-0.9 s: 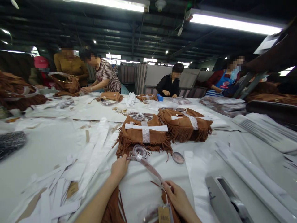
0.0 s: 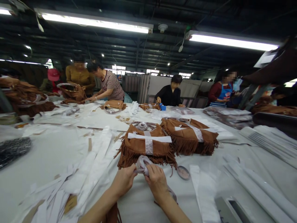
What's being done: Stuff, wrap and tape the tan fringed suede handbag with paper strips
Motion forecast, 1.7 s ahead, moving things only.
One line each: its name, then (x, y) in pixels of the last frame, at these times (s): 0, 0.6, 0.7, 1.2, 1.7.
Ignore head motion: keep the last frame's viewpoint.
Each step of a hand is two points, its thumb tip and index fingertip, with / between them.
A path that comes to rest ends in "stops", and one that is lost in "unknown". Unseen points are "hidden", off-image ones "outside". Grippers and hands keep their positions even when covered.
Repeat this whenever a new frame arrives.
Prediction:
coiled paper-wrapped handbag strap: (142, 165) (145, 164) (144, 166) (143, 161) (144, 154)
left hand: (135, 172)/(135, 173) (137, 169)/(141, 169) (136, 169)/(140, 170) (131, 167)/(136, 165) (129, 176)/(129, 172)
right hand: (148, 172)/(146, 169) (148, 171)/(147, 169) (147, 171)/(148, 171) (149, 173)/(149, 162) (151, 165)/(154, 153)

